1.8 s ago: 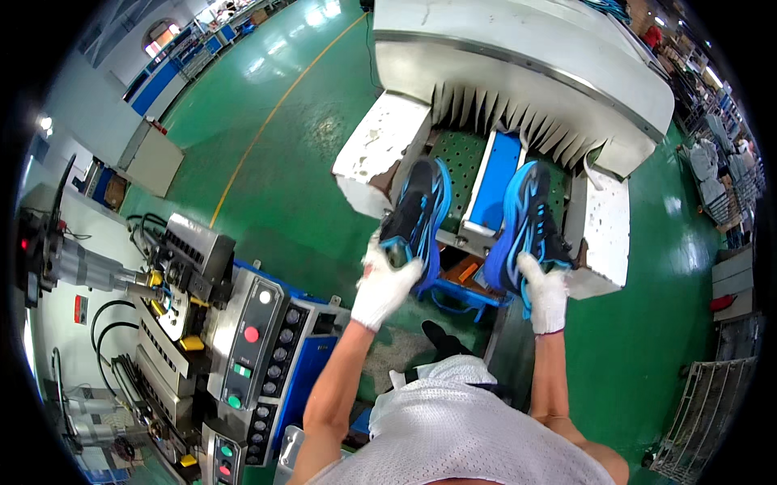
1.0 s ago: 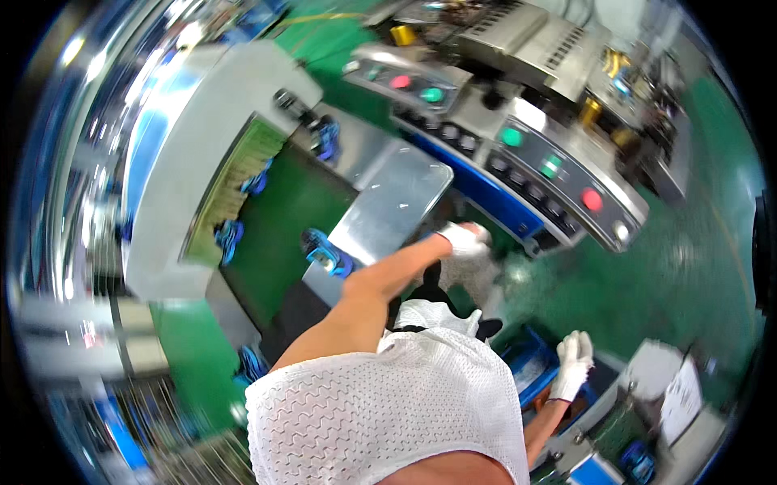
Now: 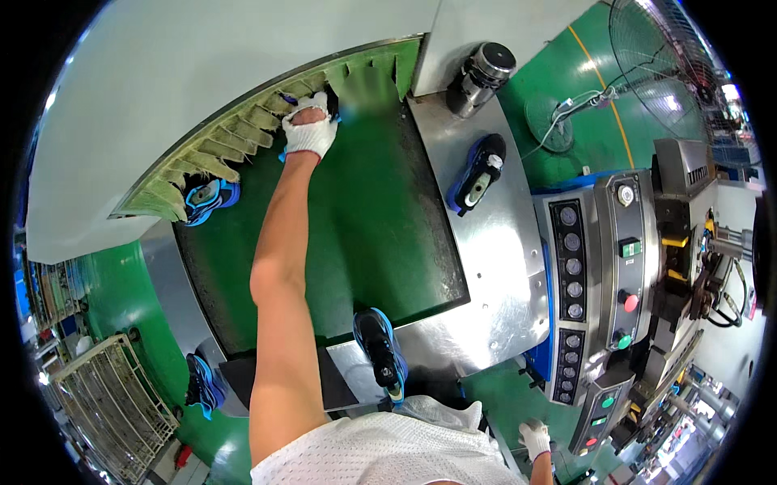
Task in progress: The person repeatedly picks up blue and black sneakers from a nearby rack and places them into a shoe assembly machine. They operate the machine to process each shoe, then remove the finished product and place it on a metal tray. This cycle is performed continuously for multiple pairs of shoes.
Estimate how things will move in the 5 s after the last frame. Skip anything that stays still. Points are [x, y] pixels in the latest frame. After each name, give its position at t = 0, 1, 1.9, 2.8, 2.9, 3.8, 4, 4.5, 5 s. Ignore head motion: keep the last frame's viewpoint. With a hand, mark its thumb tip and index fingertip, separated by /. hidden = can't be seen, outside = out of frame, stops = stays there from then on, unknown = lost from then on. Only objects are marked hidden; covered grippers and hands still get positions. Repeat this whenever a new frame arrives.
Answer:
black and blue sneaker: [310, 121] [609, 386] [624, 385] [648, 220] [647, 224] [697, 243] stops
black and blue sneaker: [704, 248] [704, 248] [676, 229] [436, 329] [413, 347] stops
black and blue sneaker: [211, 199] [211, 199] [211, 199] [211, 199] [211, 199] [211, 199] [211, 199] [223, 203] [416, 322]
left hand: [333, 120]/[323, 104] [614, 377]/[639, 351] [674, 226]/[683, 213] [429, 342]/[411, 327] [412, 362]/[389, 353] [438, 366]/[422, 349] [434, 378]/[423, 355] [204, 196]/[192, 198] [402, 323]/[409, 309]
right hand: [521, 427]/[526, 422] [607, 383]/[591, 364] [598, 414]/[606, 410] [655, 207]/[654, 211] [660, 209]/[661, 216] [582, 306]/[619, 287] [571, 323]/[607, 294] [522, 382]/[553, 363] [438, 380]/[473, 342]

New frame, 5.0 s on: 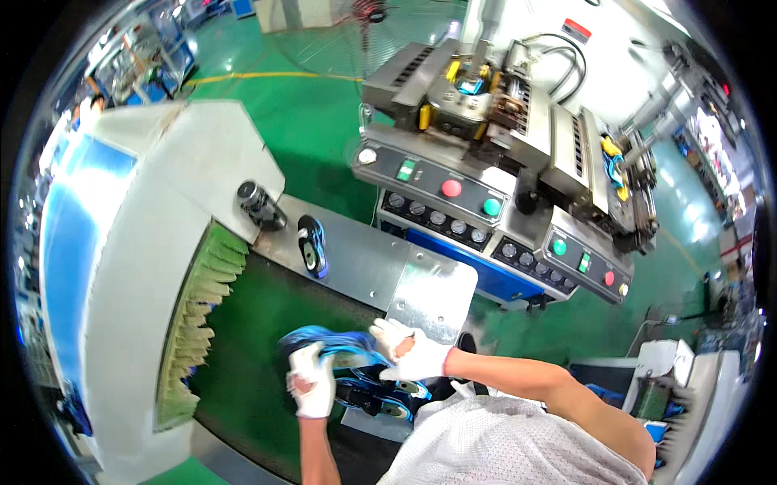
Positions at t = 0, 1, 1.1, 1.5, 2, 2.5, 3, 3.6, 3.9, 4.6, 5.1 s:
black and blue sneaker: [386, 380] [386, 380] [386, 380] [386, 380] [386, 380] [386, 380] [384, 361] [466, 312] [582, 341] [676, 395] hidden
black and blue sneaker: [334, 352] [624, 303] [623, 301] [638, 224] [582, 177] [608, 169] stops
black and blue sneaker: [614, 167] [586, 176] [587, 174] [617, 184] [427, 330] [394, 333] [406, 323] [504, 324] [593, 371] [642, 451] hidden
left hand: [327, 359]/[320, 348] [586, 184]/[570, 173] [585, 184]/[571, 173] [597, 193]/[590, 187] [427, 349]/[400, 358] [418, 338]/[391, 348] [420, 360]/[383, 372] [476, 345]/[457, 326] [564, 366]/[572, 337] [670, 404]/[678, 388] [478, 314]/[469, 304]
right hand: [383, 371]/[377, 330] [627, 327]/[622, 320] [627, 326]/[622, 321] [638, 237]/[634, 236] [578, 169]/[581, 173] [538, 241]/[546, 212] [436, 344]/[431, 328] [505, 344]/[506, 341] [577, 388]/[571, 393] [649, 445]/[644, 451] [580, 346]/[587, 331]

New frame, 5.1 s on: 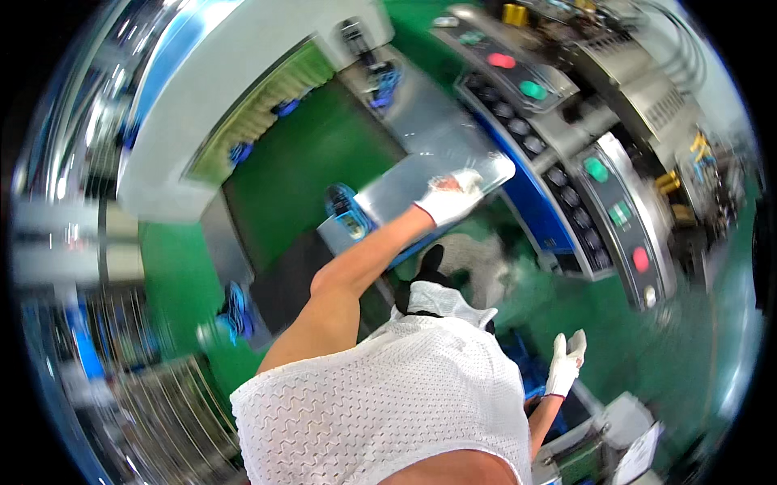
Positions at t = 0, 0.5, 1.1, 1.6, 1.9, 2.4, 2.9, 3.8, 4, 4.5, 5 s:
black and blue sneaker: [234, 313] [234, 313] [247, 286] [315, 177] [311, 165] [311, 188] [394, 224] stops
black and blue sneaker: [239, 153] [239, 153] [239, 153] [239, 153] [239, 153] [239, 153] [239, 153] [250, 166] [279, 163] [466, 69] [618, 166]
left hand: [476, 199]/[476, 188] [255, 317]/[242, 316] [255, 287]/[250, 296] [312, 177]/[302, 186] [310, 169]/[295, 173] [322, 202]/[311, 206] [379, 239]/[375, 233] [247, 175]/[248, 175] [290, 173]/[288, 169] [492, 135]/[504, 119] [541, 29]/[534, 13]
right hand: [563, 339]/[582, 335] [559, 275]/[576, 270] [537, 200]/[541, 195] [368, 197]/[373, 176] [446, 212]/[454, 195] [477, 236]/[483, 224] [481, 233]/[491, 223] [515, 290]/[518, 280] [465, 238]/[470, 224] [470, 156]/[485, 131] [602, 225]/[606, 229]

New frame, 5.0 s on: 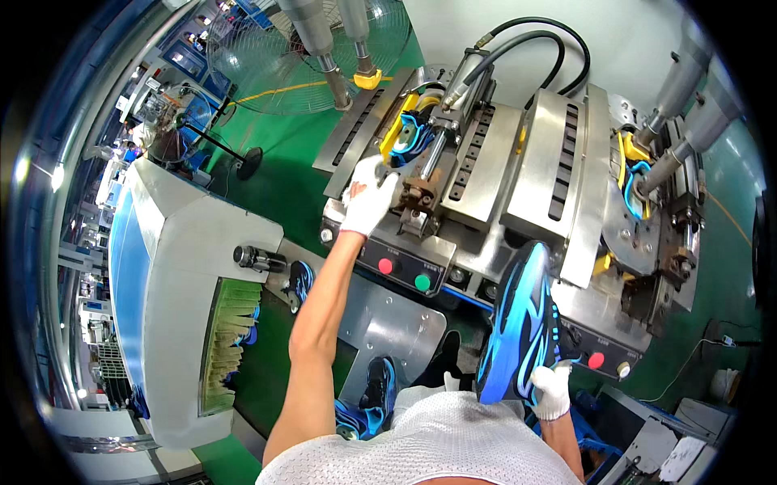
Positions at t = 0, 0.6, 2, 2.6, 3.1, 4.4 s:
black and blue sneaker: [410, 136] [411, 126] [374, 323] [392, 325] [367, 375] [369, 390]
black and blue sneaker: [378, 390] [378, 390] [378, 390] [385, 380] [354, 390] [347, 401]
black and blue sneaker: [520, 325] [514, 284] [394, 120] stops
black and blue sneaker: hidden hidden [226, 379] [226, 379] [226, 379] [270, 386]
left hand: [392, 178]/[378, 159] [411, 115]/[387, 98] [391, 335]/[365, 331] [381, 406]/[369, 392] [357, 409]/[344, 400] [265, 380]/[267, 379]
right hand: [527, 373]/[535, 368] [524, 335]/[527, 339] [432, 289]/[420, 254] [394, 351]/[414, 317] [381, 395]/[383, 369] [408, 387]/[412, 362]

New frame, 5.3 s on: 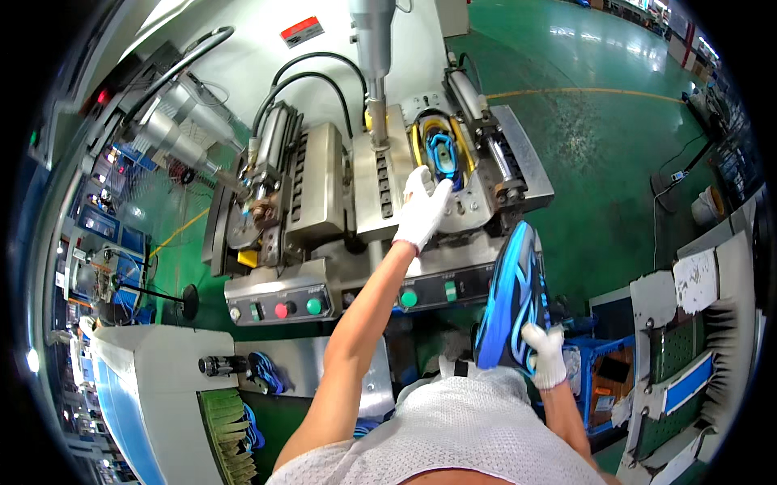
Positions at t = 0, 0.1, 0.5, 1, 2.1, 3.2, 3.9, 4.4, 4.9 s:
black and blue sneaker: [367, 428] [367, 428] [367, 428] [367, 428] [349, 432] [517, 367] [703, 316] hidden hidden
black and blue sneaker: [442, 155] [443, 153] [437, 155] [381, 324] [341, 395] [560, 397] [697, 394] hidden hidden
black and blue sneaker: [515, 299] [543, 304] [547, 280] [451, 149] [434, 137] stops
left hand: [448, 185]/[422, 169] [454, 160]/[426, 155] [442, 152]/[434, 155] [378, 360]/[360, 348] [376, 436]/[365, 438] [493, 411]/[497, 376] [698, 340]/[704, 311] [356, 386]/[355, 380] [244, 431]/[235, 431]
right hand: [523, 331]/[522, 326] [546, 340]/[548, 339] [556, 314]/[558, 325] [448, 145]/[460, 145] [394, 353]/[372, 322] [548, 416]/[560, 399] [704, 385]/[704, 393] [549, 361]/[553, 344] [514, 339]/[519, 321]

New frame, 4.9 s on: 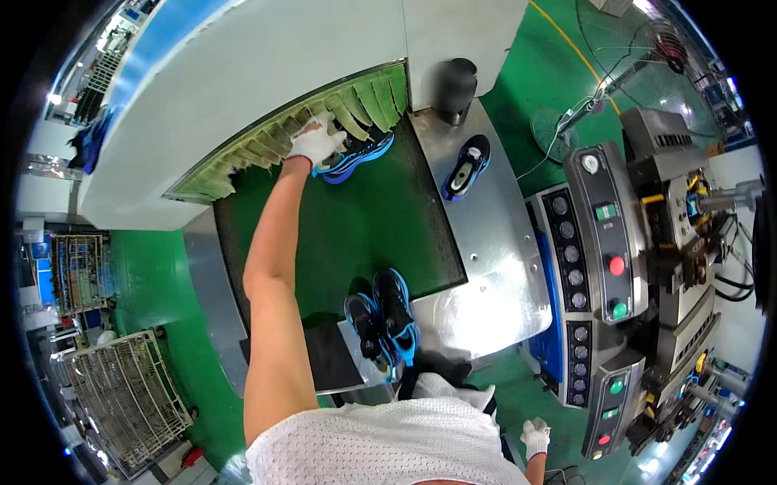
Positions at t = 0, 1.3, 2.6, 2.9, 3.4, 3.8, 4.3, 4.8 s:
black and blue sneaker: [396, 313] [396, 313] [396, 313] [396, 313] [396, 313] [393, 304] [461, 296] [546, 481]
black and blue sneaker: [696, 204] [696, 204] [450, 300] [443, 301] [449, 295] [460, 297] [495, 327] outside
black and blue sneaker: [352, 155] [636, 352] [641, 195] [644, 202] [674, 210] [674, 210] [674, 210] hidden
left hand: [340, 141]/[327, 122] [673, 228]/[677, 195] [461, 311]/[438, 300] [451, 320]/[426, 313] [465, 327]/[437, 314] [421, 350]/[410, 337] [448, 350]/[442, 342] [517, 481]/[526, 478]
right hand: [526, 422]/[537, 417] [632, 405]/[643, 358] [655, 199]/[652, 200] [642, 185]/[640, 190] [630, 238]/[653, 217] [502, 323]/[527, 285] [491, 345]/[492, 339] outside

